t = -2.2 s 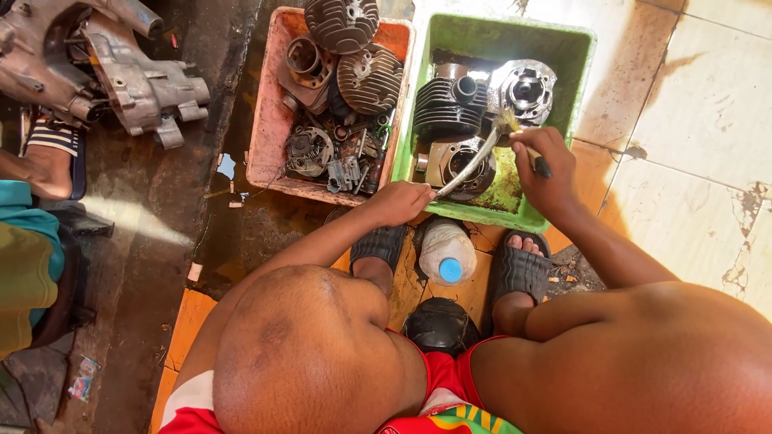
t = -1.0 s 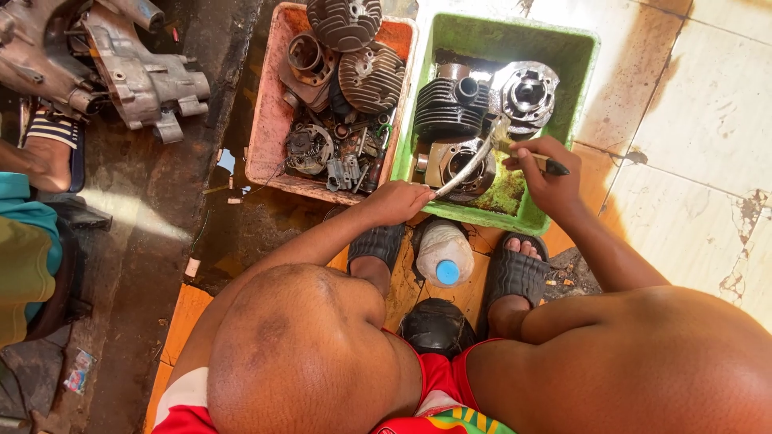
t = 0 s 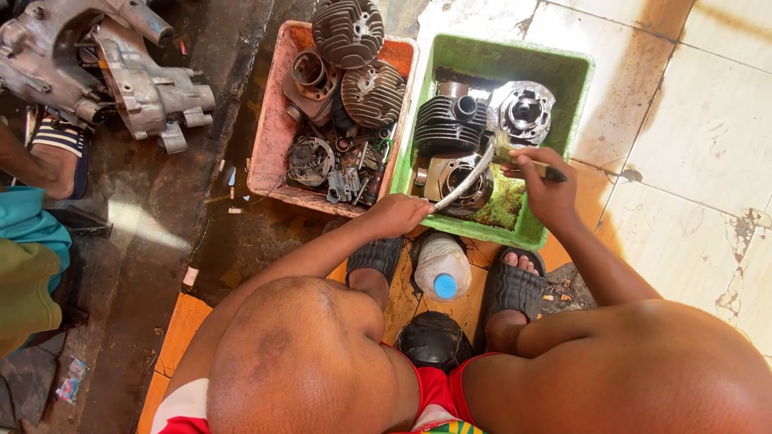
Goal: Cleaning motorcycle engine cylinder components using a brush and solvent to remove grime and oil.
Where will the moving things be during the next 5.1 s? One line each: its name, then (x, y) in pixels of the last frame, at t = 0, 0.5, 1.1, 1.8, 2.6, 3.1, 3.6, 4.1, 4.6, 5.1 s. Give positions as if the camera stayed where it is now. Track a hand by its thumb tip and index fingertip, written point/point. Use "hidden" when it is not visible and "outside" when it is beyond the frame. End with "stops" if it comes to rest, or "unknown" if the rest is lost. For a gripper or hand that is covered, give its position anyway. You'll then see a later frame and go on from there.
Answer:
paintbrush with black-tipped handle: (528, 162) (501, 184) (452, 197) (518, 171) (520, 177) stops
clear plastic bottle with blue cap: (442, 266) (442, 266) (442, 266) (442, 266) (442, 266) (438, 258) (432, 251) (482, 226) (526, 286) (518, 278)
left hand: (429, 209)/(424, 214) (425, 205)/(425, 217) (417, 188)/(427, 198) (433, 193)/(431, 216) (430, 199)/(427, 214) (431, 196)/(432, 212) (431, 199)/(431, 213) (427, 196)/(436, 207) stops
right hand: (524, 151)/(514, 152) (490, 179)/(484, 179) (446, 190)/(436, 193) (504, 162)/(498, 161) (634, 254)/(629, 222) (434, 279)/(466, 235) (420, 270)/(441, 231) (493, 202)/(509, 184) (531, 237)/(519, 256) (525, 232)/(513, 251)

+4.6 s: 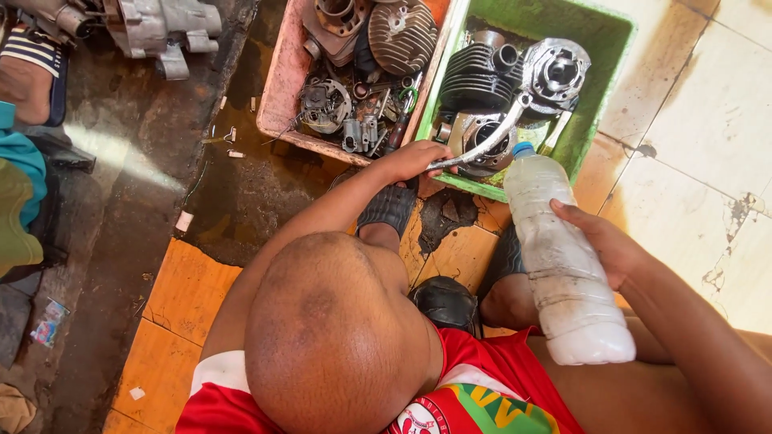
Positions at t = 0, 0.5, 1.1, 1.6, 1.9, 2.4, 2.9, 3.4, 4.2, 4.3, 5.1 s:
clear plastic bottle with blue cap: (563, 256) (555, 248) (565, 255) (537, 300) (529, 290) (545, 243) (542, 263) (541, 308) (536, 297) (535, 300) (541, 298)
left hand: (447, 152)/(454, 170) (450, 152)/(457, 171) (450, 155)/(456, 174) (447, 156)/(455, 164) (447, 150)/(452, 162) (447, 152)/(453, 165) (452, 172)/(451, 186) (465, 174)/(455, 181) (455, 145)/(453, 164) (456, 144)/(452, 166) (456, 148)/(443, 176)
right hand: (559, 207)/(540, 225) (553, 202)/(535, 220) (556, 202)/(538, 217) (501, 244)/(493, 258) (511, 236)/(520, 249) (544, 198)/(531, 210) (526, 218)/(519, 227) (503, 252)/(497, 264) (495, 240)/(487, 247) (497, 244)/(489, 250) (504, 241)/(497, 243)

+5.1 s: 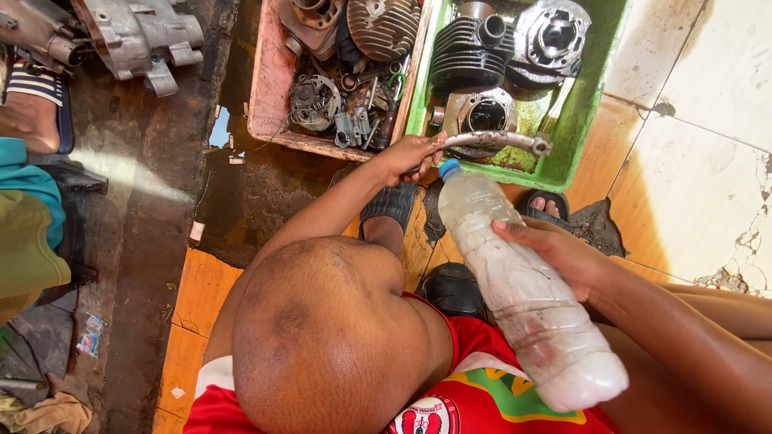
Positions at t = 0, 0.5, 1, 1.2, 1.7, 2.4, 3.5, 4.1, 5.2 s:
curved silver metal kick-start lever: (485, 137) (476, 119) (474, 118) (475, 117) (477, 118) (479, 121) (478, 121) (475, 122) (472, 119)
clear plastic bottle with blue cap: (526, 285) (528, 254) (528, 255) (536, 279) (532, 286) (531, 241) (533, 286) (522, 251) (522, 259)
left hand: (444, 133)/(435, 163) (432, 127)/(431, 156) (428, 127)/(433, 150) (429, 128)/(438, 148) (435, 130)/(442, 147) (436, 157)/(445, 128) (429, 137)/(442, 128) (426, 144)/(438, 133) (427, 138)/(438, 144)
right hand: (492, 226)/(491, 228) (522, 201)/(507, 213) (521, 204)/(512, 213) (504, 224)/(496, 235) (491, 233)/(484, 242) (535, 192)/(544, 201) (499, 233)/(496, 233) (525, 204)/(528, 213) (520, 207)/(513, 218)

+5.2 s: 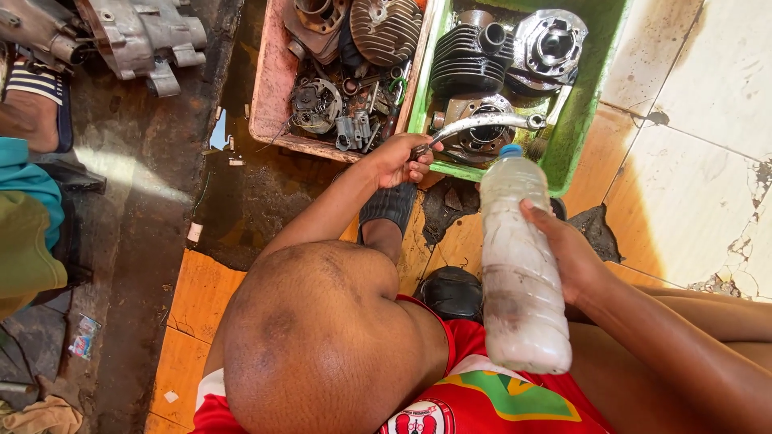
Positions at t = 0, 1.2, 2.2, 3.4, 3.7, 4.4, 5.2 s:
curved silver metal kick-start lever: (473, 121) (480, 104) (475, 108) (467, 104) (468, 114) (482, 103) (474, 103)
paintbrush with black-tipped handle: (552, 119) (552, 119) (542, 125) (532, 79) (524, 95) (513, 118) (558, 98)
clear plastic bottle with blue cap: (522, 259) (458, 201) (444, 212) stops
left hand: (428, 139)/(438, 146) (432, 125)/(435, 133) (425, 124)/(431, 134) (427, 125)/(427, 141) (431, 132)/(430, 148) (429, 129)/(427, 146) (425, 129)/(423, 146)
right hand: (521, 207)/(513, 218) (475, 221)/(473, 178) (548, 108)/(551, 105) (535, 103)/(525, 75) (517, 99)/(512, 94) (502, 127)/(500, 122) (547, 108)/(545, 100)

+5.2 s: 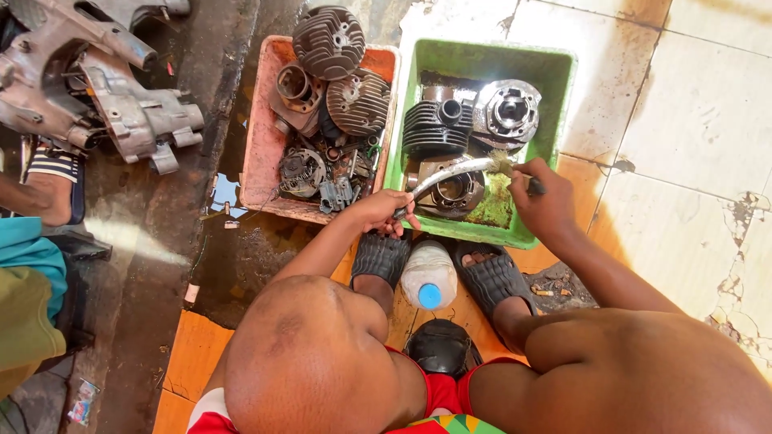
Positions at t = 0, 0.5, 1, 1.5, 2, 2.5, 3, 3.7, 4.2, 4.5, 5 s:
paintbrush with black-tipped handle: (516, 174) (511, 179) (476, 185) (461, 181) (435, 198) (425, 200) (434, 189) (478, 173) (514, 170) (525, 187) (535, 181)
left hand: (410, 194)/(409, 210) (410, 195)/(409, 210) (411, 195)/(410, 210) (412, 195)/(418, 209) (404, 189)/(413, 205) (399, 182)/(418, 200) (405, 189)/(418, 201) (408, 192)/(413, 207) (405, 195)/(408, 212) stops
right hand: (516, 176)/(514, 169) (509, 183)/(508, 177) (474, 195)/(473, 186) (458, 189)/(459, 180) (436, 199)/(431, 197) (425, 195)/(423, 198) (433, 190)/(434, 189) (480, 176)/(474, 170) (511, 170)/(508, 164) (532, 182)/(523, 181) (544, 178)/(538, 174)

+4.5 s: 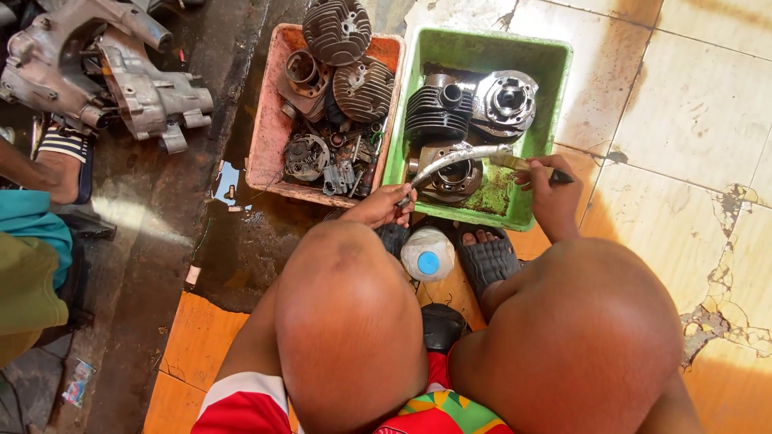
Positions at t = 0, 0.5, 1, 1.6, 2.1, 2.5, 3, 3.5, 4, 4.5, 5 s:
curved silver metal kick-start lever: (451, 158) (451, 154) (455, 160) (448, 170) (476, 161) (468, 171) (467, 174) (470, 173) (466, 177) (465, 197) (467, 188)
paintbrush with black-tipped handle: (531, 168) (541, 160) (508, 169) (505, 169) (483, 184) (467, 193) (489, 176) (464, 200) (516, 164) (521, 183) (509, 188)
left hand: (408, 183)/(413, 198) (406, 182)/(411, 195) (417, 190)/(416, 198) (414, 193)/(424, 185) (418, 180)/(420, 192) (413, 171)/(415, 195) (416, 178)/(412, 199) (416, 178)/(411, 200) (416, 177)/(413, 201) (420, 183)/(410, 204) (411, 172)/(412, 196)
right hand: (537, 165)/(528, 164) (549, 160)/(544, 157) (510, 170)/(504, 164) (510, 166)/(501, 164) (487, 181)/(479, 181) (467, 191)/(460, 188) (492, 172)/(485, 169) (461, 204)/(454, 197) (519, 162)/(512, 157) (531, 176)/(523, 180) (514, 184)/(502, 184)

